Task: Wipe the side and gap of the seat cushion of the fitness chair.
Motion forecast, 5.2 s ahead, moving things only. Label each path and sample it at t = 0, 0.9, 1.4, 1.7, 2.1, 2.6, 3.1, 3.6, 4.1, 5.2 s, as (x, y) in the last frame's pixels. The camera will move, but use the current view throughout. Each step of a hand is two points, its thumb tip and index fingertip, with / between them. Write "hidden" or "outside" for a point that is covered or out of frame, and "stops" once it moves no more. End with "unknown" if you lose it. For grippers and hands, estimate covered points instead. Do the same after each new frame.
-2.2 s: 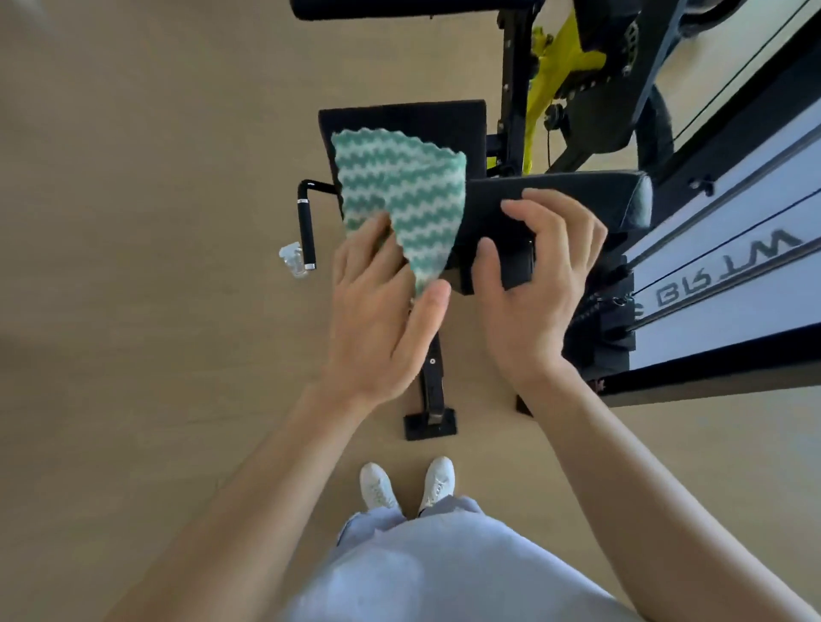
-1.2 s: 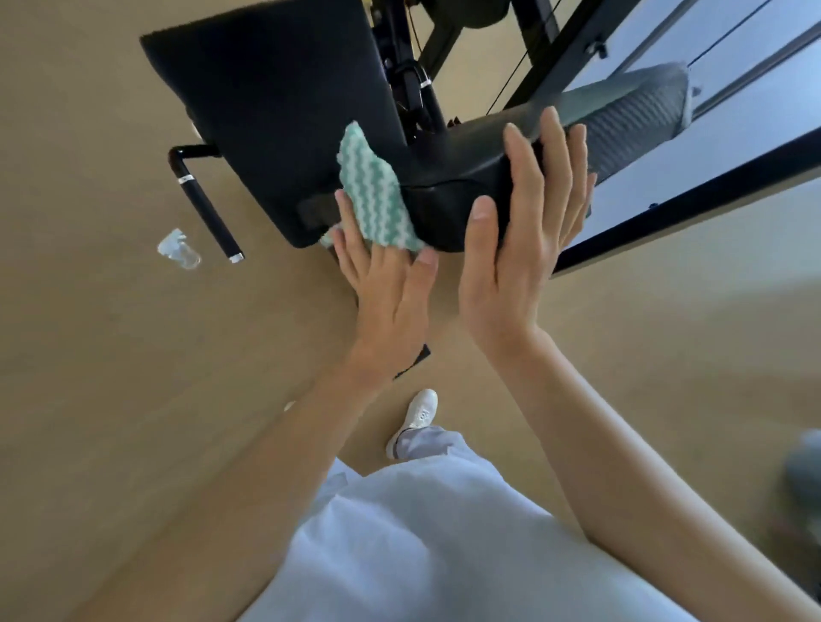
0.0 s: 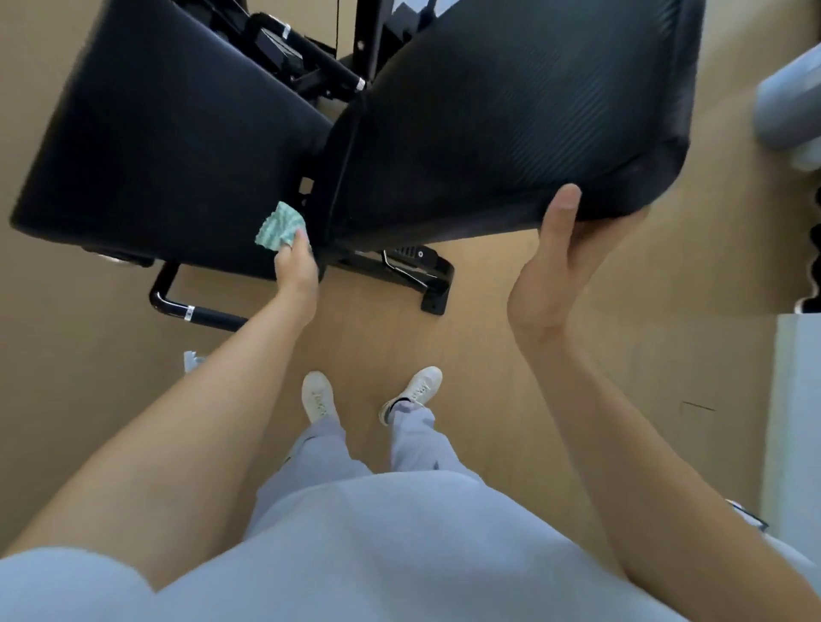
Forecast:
green and white zigzag cloth: (280, 227) (355, 182) (407, 195) (374, 211) (331, 288) (323, 199) (331, 173) (321, 204) (321, 217) (327, 201)
left hand: (301, 231)/(305, 242) (386, 197)/(392, 203) (415, 269)/(433, 225) (381, 270)/(387, 257) (294, 277)/(329, 270) (300, 167)/(327, 178) (325, 153)/(345, 171) (307, 156)/(343, 189) (313, 205)/(317, 205) (328, 213)/(336, 196)
right hand: (559, 194)/(618, 182) (475, 234)/(473, 224) (489, 231)/(473, 228) (426, 258)/(418, 257) (355, 249)/(357, 259) (333, 228)/(353, 235) (339, 221)/(359, 228) (342, 224)/(358, 231) (342, 231)/(358, 233) (341, 220)/(363, 234)

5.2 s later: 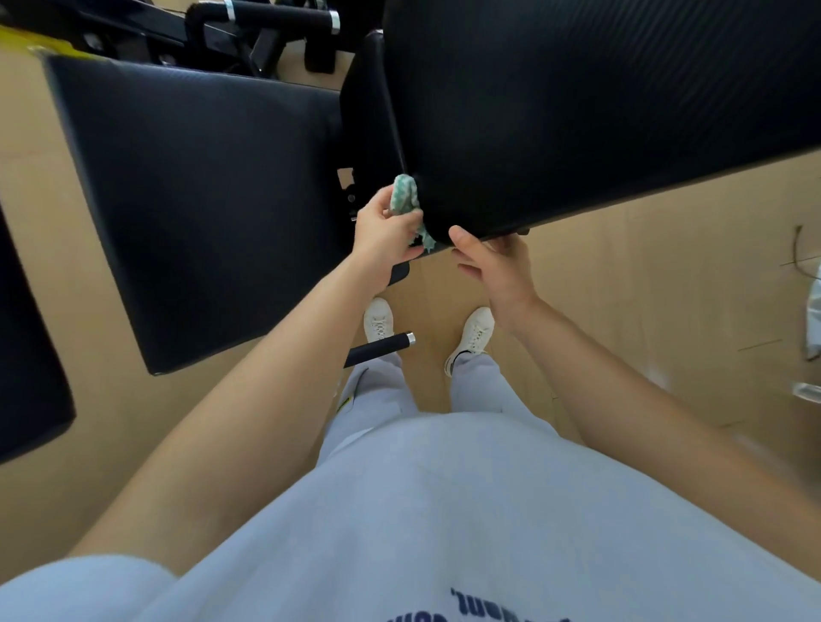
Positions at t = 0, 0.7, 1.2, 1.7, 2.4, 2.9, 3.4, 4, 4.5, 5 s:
green and white zigzag cloth: (408, 205) (376, 77) (378, 48) (401, 192) (325, 137) (340, 137) (337, 136) (360, 237) (354, 201) (410, 273)
left hand: (416, 217)/(414, 193) (375, 90)/(381, 63) (361, 57)/(381, 36) (412, 222)/(410, 229) (314, 140)/(318, 120) (342, 143)/(354, 138) (327, 128)/(333, 123) (359, 233)/(360, 225) (366, 212)/(361, 202) (407, 275)/(410, 266)
right hand: (452, 229)/(464, 220) (425, 211)/(454, 219) (426, 214)/(458, 223) (430, 224)/(450, 227) (387, 256)/(401, 242) (388, 257)/(402, 245) (390, 257)/(403, 246) (385, 255)/(398, 248) (387, 256)/(400, 252) (421, 284)/(419, 255)

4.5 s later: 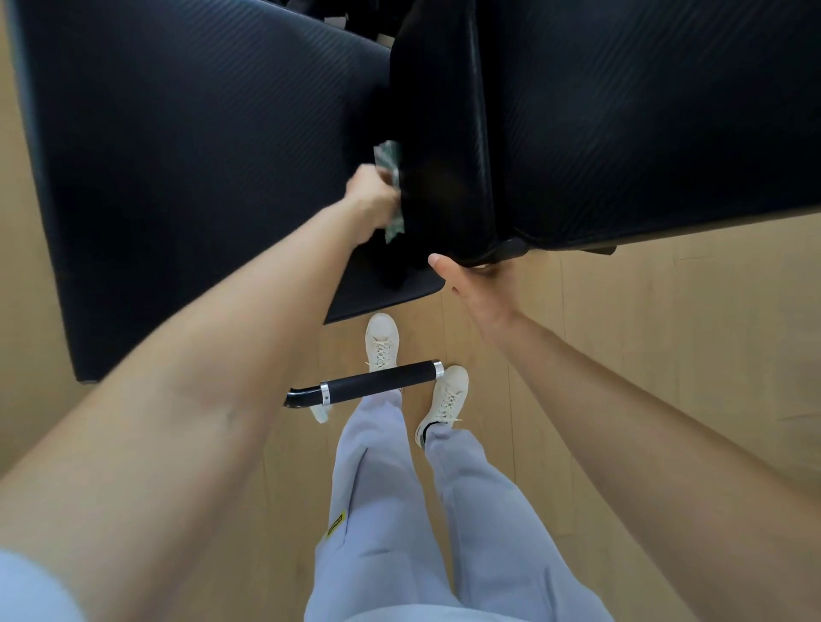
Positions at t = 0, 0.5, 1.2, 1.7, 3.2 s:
green and white zigzag cloth: (390, 186) (452, 286) (528, 271) (496, 373) (381, 383)
left hand: (404, 200)/(398, 190) (447, 287)/(454, 276) (514, 259)/(508, 271) (473, 364)/(441, 375) (352, 392)/(347, 373)
right hand: (430, 258)/(446, 256) (466, 301)/(467, 263) (545, 277)/(539, 267) (549, 345)/(540, 339) (422, 410)/(406, 364)

